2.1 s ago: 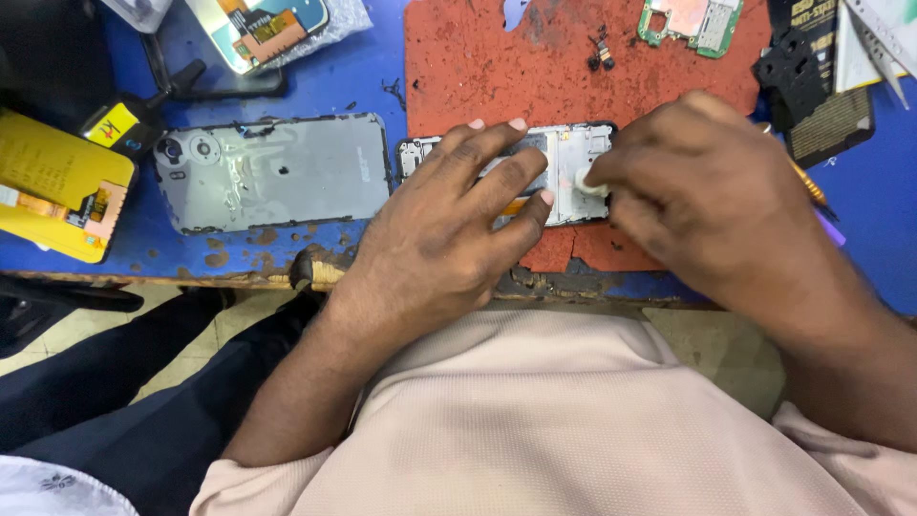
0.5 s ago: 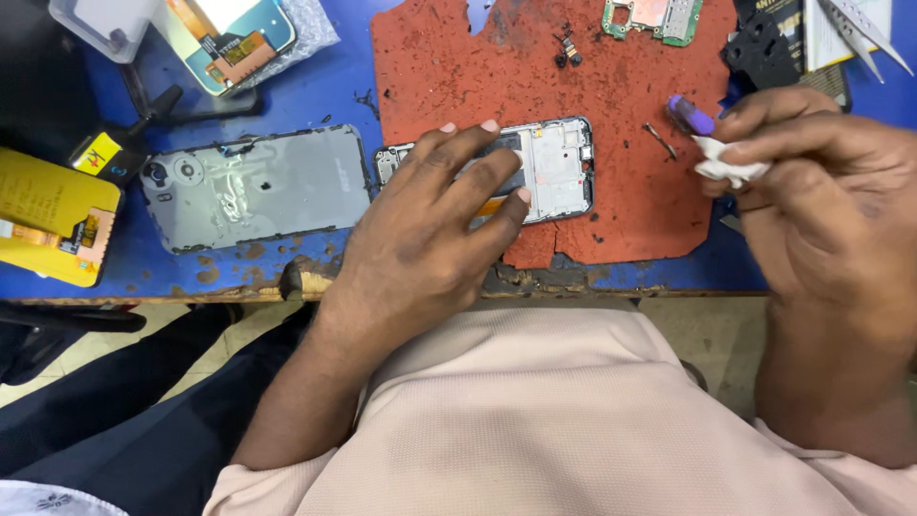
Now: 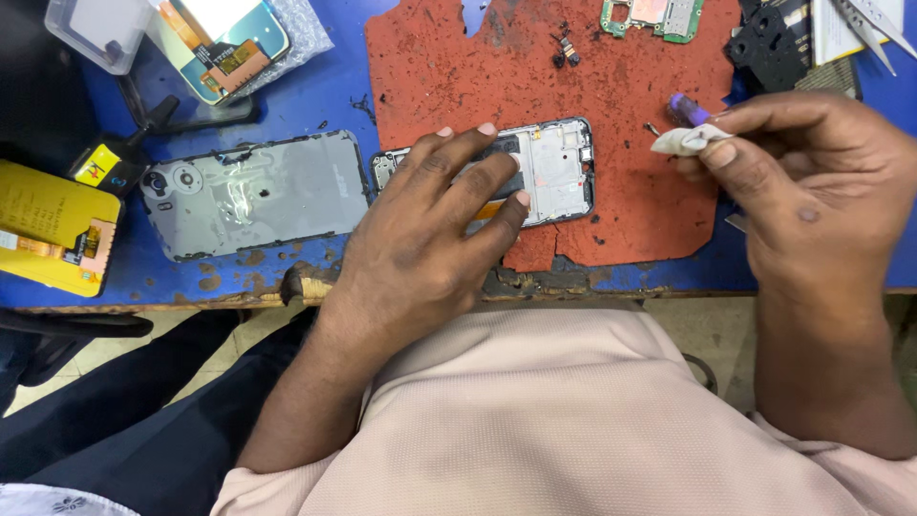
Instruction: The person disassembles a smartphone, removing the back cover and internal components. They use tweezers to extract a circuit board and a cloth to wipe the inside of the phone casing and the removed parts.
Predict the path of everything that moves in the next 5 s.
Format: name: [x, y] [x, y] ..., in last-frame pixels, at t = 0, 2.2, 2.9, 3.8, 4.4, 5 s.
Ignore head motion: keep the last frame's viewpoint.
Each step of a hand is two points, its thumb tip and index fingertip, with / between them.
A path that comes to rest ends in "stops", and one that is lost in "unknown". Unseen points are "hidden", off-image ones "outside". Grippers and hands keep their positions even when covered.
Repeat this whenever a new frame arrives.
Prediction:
smartphone chassis: [484, 178] [484, 178] [484, 178] [558, 207] [552, 268] [554, 268]
small white wiping cloth: [688, 140] hidden [862, 175] [600, 270] [584, 274] [591, 247]
left hand: [502, 230]/[514, 200] [367, 309]/[347, 289] [459, 243]/[427, 103] [492, 365]/[549, 78] [549, 442]/[597, 84] [525, 477]/[574, 77]
right hand: [718, 131]/[728, 125] [841, 138]/[851, 121] [799, 128]/[816, 114] [612, 250]/[656, 262] [619, 259]/[609, 268] [665, 248]/[650, 248]

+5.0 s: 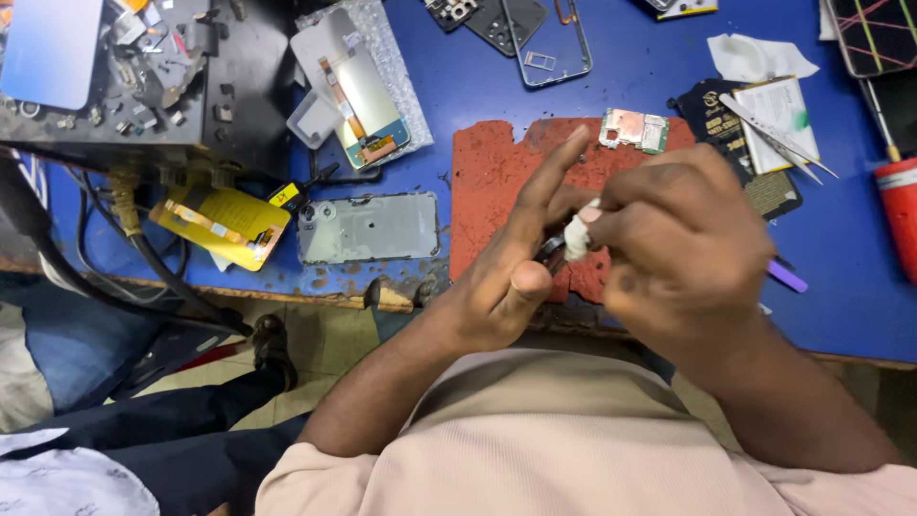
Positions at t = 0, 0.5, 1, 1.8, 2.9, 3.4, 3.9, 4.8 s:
smartphone chassis: [556, 247] [546, 262] [551, 266] [547, 274] [521, 283] [538, 282] [564, 274] [566, 235]
small white wiping cloth: [579, 234] [697, 170] [651, 189] [583, 252] [615, 223] [677, 237] [609, 272] [567, 239]
left hand: [522, 288]/[564, 136] [452, 205]/[552, 134] [478, 196]/[562, 142] [524, 310]/[560, 178] [488, 312]/[534, 161] [466, 314]/[548, 162] [599, 341]/[576, 167] [587, 276]/[571, 132]
right hand: [628, 242]/[610, 225] [702, 157]/[717, 152] [668, 183]/[683, 164] [589, 251]/[600, 234] [632, 233]/[637, 210] [701, 227]/[709, 211] [615, 269]/[627, 250] [583, 260]/[574, 239]

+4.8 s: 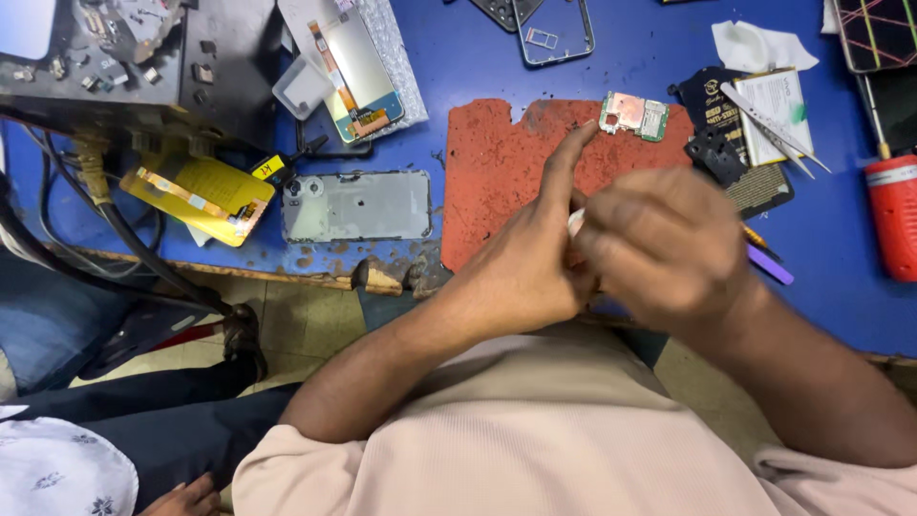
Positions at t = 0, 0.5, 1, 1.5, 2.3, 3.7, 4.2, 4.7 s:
smartphone chassis: [577, 220] [575, 201] [550, 243] [556, 235] [533, 229] [518, 248] [490, 248] [491, 248]
small white wiping cloth: [576, 224] [676, 166] [589, 218] [623, 210] [866, 199] stops
thin flat metal blade: hidden [741, 289] [741, 289] [741, 289] [741, 289] [741, 289] [754, 285] [796, 284]
left hand: [592, 263]/[583, 111] [606, 237]/[572, 96] [591, 239]/[619, 207] [557, 242]/[601, 201] [584, 273]/[616, 252] [454, 270]/[462, 164] [434, 269]/[433, 163] [433, 267]/[436, 169]
right hand: [593, 246]/[586, 224] [686, 147]/[702, 147] [592, 245]/[599, 220] [632, 215]/[643, 203] [887, 201]/[845, 193] [824, 228]/[817, 228] [742, 315]/[760, 301] [782, 294]/[791, 296]

